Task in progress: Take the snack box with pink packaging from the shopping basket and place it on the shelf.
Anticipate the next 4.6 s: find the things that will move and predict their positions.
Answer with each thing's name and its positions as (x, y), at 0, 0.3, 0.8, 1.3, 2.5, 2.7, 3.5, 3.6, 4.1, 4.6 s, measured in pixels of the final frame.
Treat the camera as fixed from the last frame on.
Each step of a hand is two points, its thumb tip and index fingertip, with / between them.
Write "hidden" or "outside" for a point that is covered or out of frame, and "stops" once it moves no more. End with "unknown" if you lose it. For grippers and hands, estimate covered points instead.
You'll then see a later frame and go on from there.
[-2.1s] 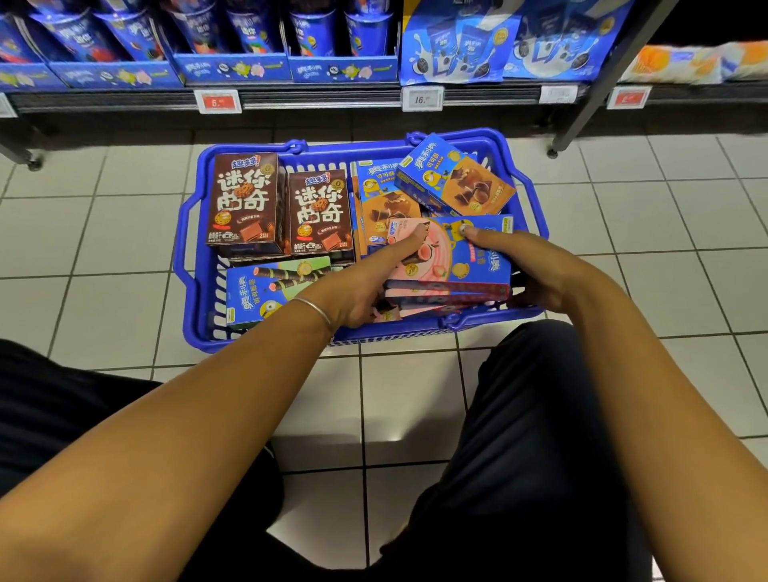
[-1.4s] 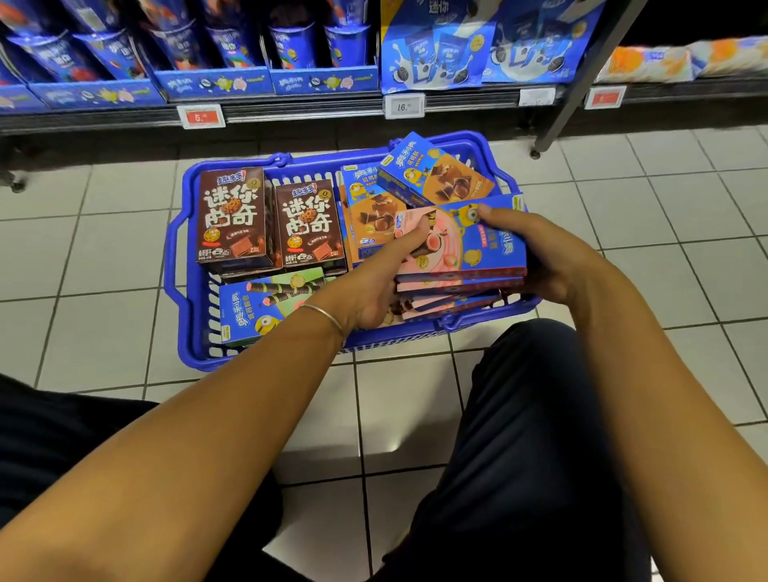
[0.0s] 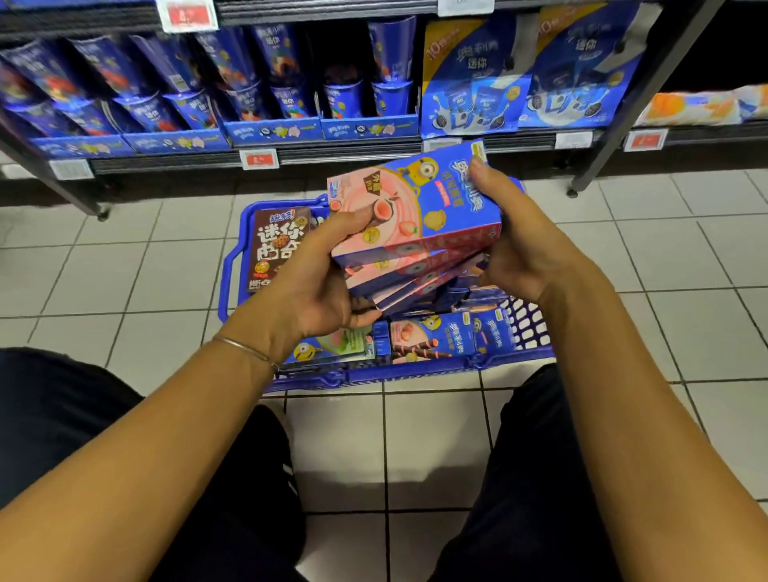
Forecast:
stack of pink and blue Oreo boxes: (416, 218) (399, 211) (387, 197) (411, 185) outside hidden hidden hidden hidden hidden
left hand: (375, 219)/(384, 235) (367, 217)/(396, 232) (368, 208)/(399, 217) (388, 200)/(391, 213) outside unknown
right hand: (462, 172)/(434, 191) (470, 157)/(429, 186) (419, 161)/(449, 177) (433, 180)/(411, 185) unknown

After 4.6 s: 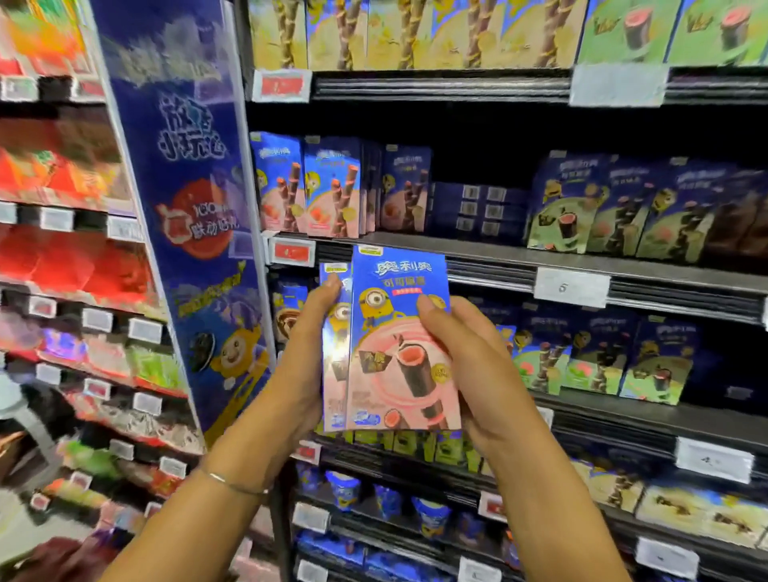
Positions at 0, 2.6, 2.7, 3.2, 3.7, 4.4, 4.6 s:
stack of pink and blue Oreo boxes: (390, 342) (327, 249) (326, 249) (325, 252) (332, 257) (322, 283) (325, 291)
pink and blue Oreo box: (401, 338) (391, 180) (388, 180) (390, 181) (385, 179) (354, 162) (354, 162)
left hand: (347, 285)/(400, 298) (302, 198)/(336, 204) (300, 198)/(334, 203) (300, 201)/(336, 205) (305, 205)/(342, 212) (317, 253)/(328, 251) (308, 260)/(322, 266)
right hand: (416, 303)/(408, 307) (412, 193)/(421, 200) (409, 192)/(423, 196) (413, 203)/(422, 201) (417, 181)/(428, 187) (360, 262)/(363, 254) (371, 255)/(375, 257)

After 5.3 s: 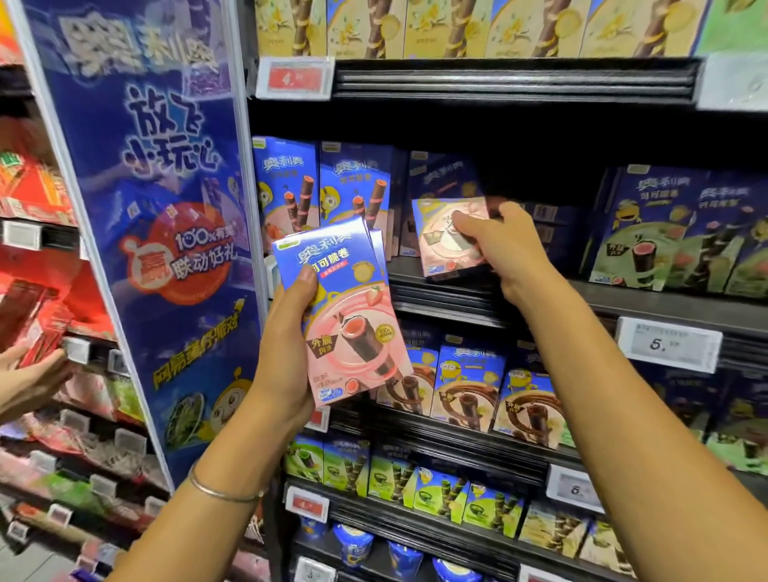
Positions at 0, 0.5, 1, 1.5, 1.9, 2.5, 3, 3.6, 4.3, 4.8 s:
stack of pink and blue Oreo boxes: (344, 312) (357, 311) (361, 312) (362, 313) (367, 314) (342, 320) (328, 323) (337, 319) (342, 335) (339, 319)
pink and blue Oreo box: (450, 218) (454, 211) (432, 207) (430, 206) (429, 206) (423, 208) (424, 198) (419, 201) (406, 203) (406, 203)
pink and blue Oreo box: hidden hidden hidden hidden hidden hidden hidden hidden (404, 305) (449, 203)
left hand: (315, 272)/(343, 270) (329, 267)/(344, 271) (333, 270)/(354, 273) (337, 274)/(359, 274) (343, 274)/(367, 273) (315, 280)/(352, 283) (299, 282)/(333, 286) (309, 279)/(346, 281) (333, 298)/(352, 296) (307, 287)/(325, 294)
right hand: (453, 219)/(466, 211) (453, 224)/(480, 223) (429, 227)/(424, 241) (441, 219)/(427, 238) (431, 220)/(419, 235) (445, 186)/(444, 189) (391, 207)/(382, 226) (398, 229)/(391, 237) (426, 288)/(422, 293) (463, 201)/(471, 199)

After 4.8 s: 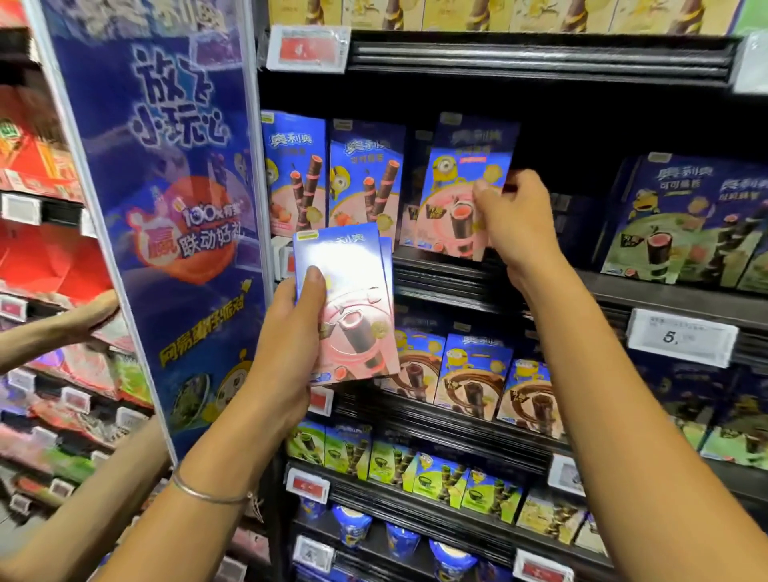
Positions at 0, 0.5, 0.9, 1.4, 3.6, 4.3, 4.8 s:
stack of pink and blue Oreo boxes: (348, 302) (348, 303) (357, 301) (356, 296) (449, 287) (522, 219) (531, 203)
pink and blue Oreo box: (463, 187) (446, 195) (436, 193) (481, 183) stops
pink and blue Oreo box: hidden hidden hidden (407, 289) (505, 196) (501, 192) (498, 189)
left hand: (316, 269)/(334, 277) (319, 272)/(337, 278) (326, 269)/(344, 277) (360, 260)/(388, 267) (417, 258)/(436, 265) (470, 208)/(468, 196) (477, 171)/(468, 126)
right hand: (478, 186)/(486, 183) (466, 199)/(464, 202) (451, 217)/(463, 216) (409, 298)/(437, 253) (538, 228)/(532, 228) (539, 221)/(553, 202) (553, 209)/(560, 210)

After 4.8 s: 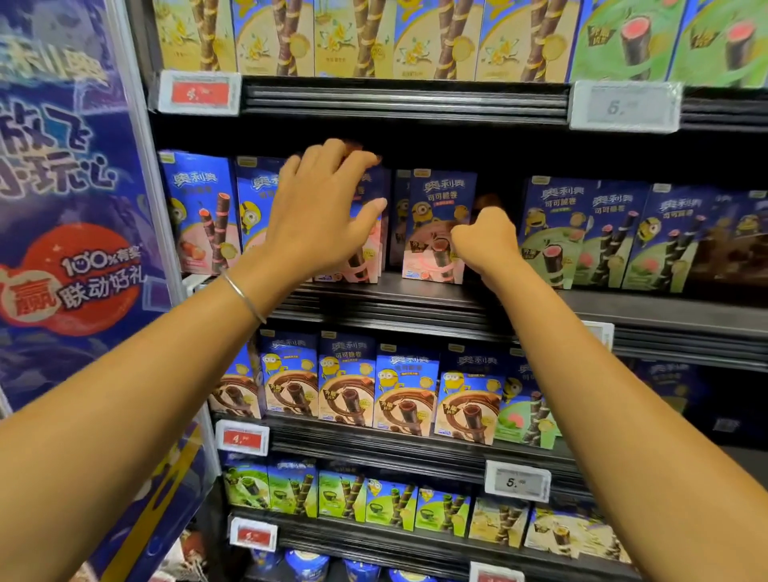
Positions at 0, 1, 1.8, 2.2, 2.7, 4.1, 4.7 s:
stack of pink and blue Oreo boxes: (437, 227) (418, 222) (416, 221) (417, 221) (406, 268) hidden hidden
left hand: (378, 202)/(367, 161) (364, 191)/(357, 161) (365, 199)/(349, 159) (344, 194)/(322, 148) (305, 319)/(340, 305) outside outside
right hand: (459, 230)/(464, 231) (445, 247)/(448, 254) (450, 254)/(453, 257) (439, 243)/(442, 240) (548, 316)/(512, 321) outside outside

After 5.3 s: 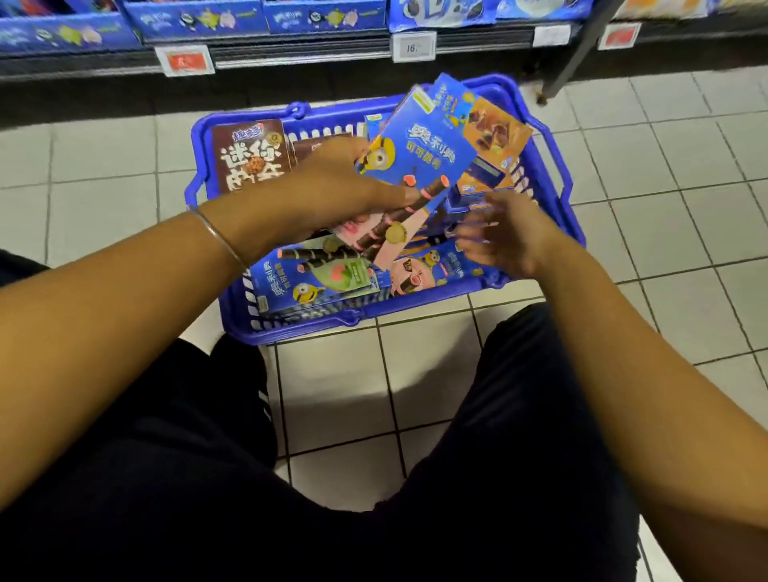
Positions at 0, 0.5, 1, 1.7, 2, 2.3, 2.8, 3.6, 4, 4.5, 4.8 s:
pink and blue Oreo wafer stick boxes: (402, 180) (373, 193) (375, 196) (405, 135) (369, 127) (365, 125) (361, 126) (336, 88) (355, 112) (363, 131) (401, 112)
pink and blue Oreo box: (432, 269) (427, 265) (423, 260) (439, 179) (407, 173) (404, 164) (399, 164) (381, 130) (378, 76) (354, 150) hidden
pink and blue Oreo box: hidden hidden hidden (464, 258) (464, 258) (464, 258) (454, 262) (473, 172) (446, 110) (430, 122) (396, 65)
left hand: (418, 193)/(413, 176) (386, 200)/(377, 192) (390, 205)/(381, 198) (436, 169)/(436, 174) (405, 163)/(401, 165) (406, 151)/(402, 166) (403, 154)/(399, 164) (383, 117)/(373, 127) (384, 87)/(403, 137) (398, 62)/(431, 124) (352, 9)/(439, 88)
right hand: (478, 194)/(462, 217) (434, 239)/(443, 235) (439, 251)/(449, 245) (452, 116)/(460, 112) (512, 126)/(505, 148) (469, 231)/(483, 240) (463, 253)/(476, 257) (491, 142)/(507, 129) (482, 21)/(476, 65) (509, 3)/(456, 87) (442, 59)/(387, 74)

